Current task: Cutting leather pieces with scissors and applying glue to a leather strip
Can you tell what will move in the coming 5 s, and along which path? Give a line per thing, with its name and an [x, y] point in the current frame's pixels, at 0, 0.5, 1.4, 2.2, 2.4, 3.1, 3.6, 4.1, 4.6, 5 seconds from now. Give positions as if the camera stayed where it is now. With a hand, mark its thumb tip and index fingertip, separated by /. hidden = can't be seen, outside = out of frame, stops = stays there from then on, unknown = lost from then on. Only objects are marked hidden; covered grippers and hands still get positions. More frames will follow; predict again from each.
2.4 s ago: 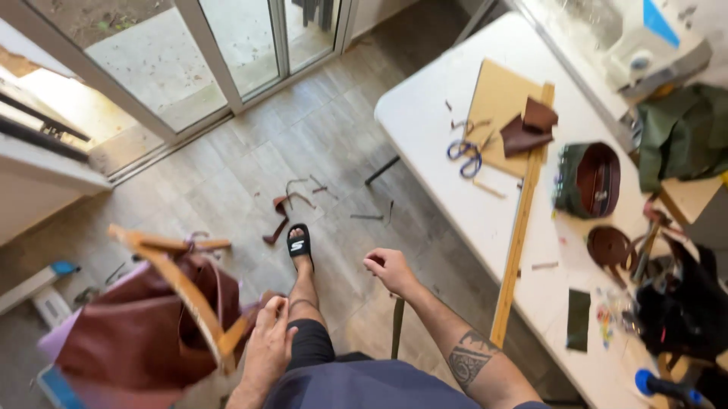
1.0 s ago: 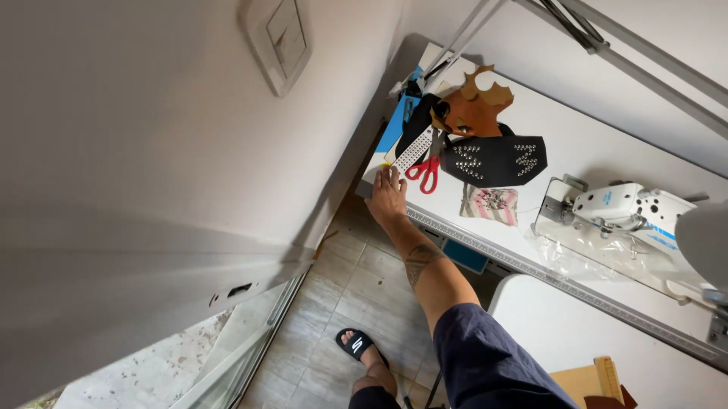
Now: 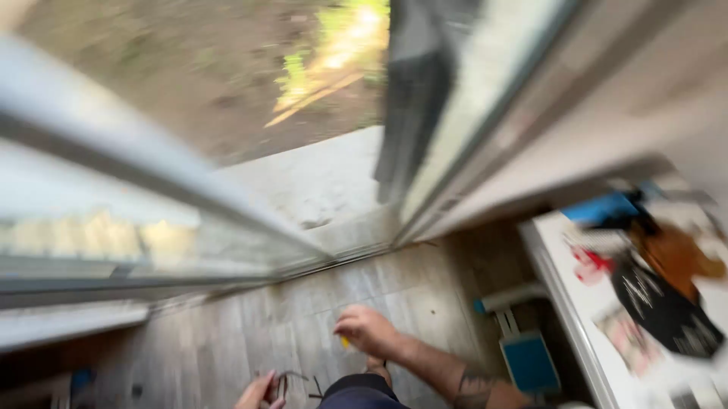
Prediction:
yellow plastic glue spatula: [344, 340] outside outside outside outside outside outside outside outside outside
left hand: [283, 397]/[274, 372] outside outside outside outside outside outside outside outside outside
right hand: [334, 332]/[335, 334] outside outside outside outside outside outside outside outside outside

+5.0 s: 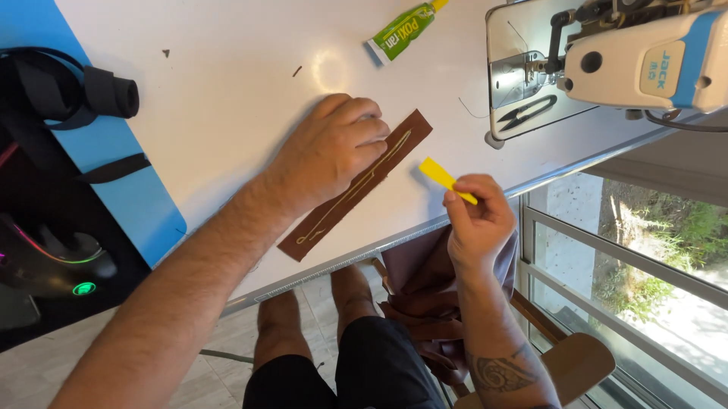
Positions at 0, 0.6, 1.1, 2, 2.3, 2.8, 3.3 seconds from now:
yellow plastic glue spatula: [447, 181] [436, 126] [433, 120] [426, 121] [438, 120] [489, 109] [444, 128]
left hand: [381, 144]/[382, 145] [375, 151]/[369, 158] [368, 147]/[365, 161] [368, 147]/[361, 163] [371, 148]/[364, 160] [369, 145]/[361, 162] [367, 145]/[377, 150]
right hand: [450, 185]/[461, 185] [437, 124]/[438, 117] [432, 114]/[432, 108] [426, 112]/[426, 109] [436, 115]/[439, 108] [495, 99]/[497, 99] [444, 132]/[449, 127]

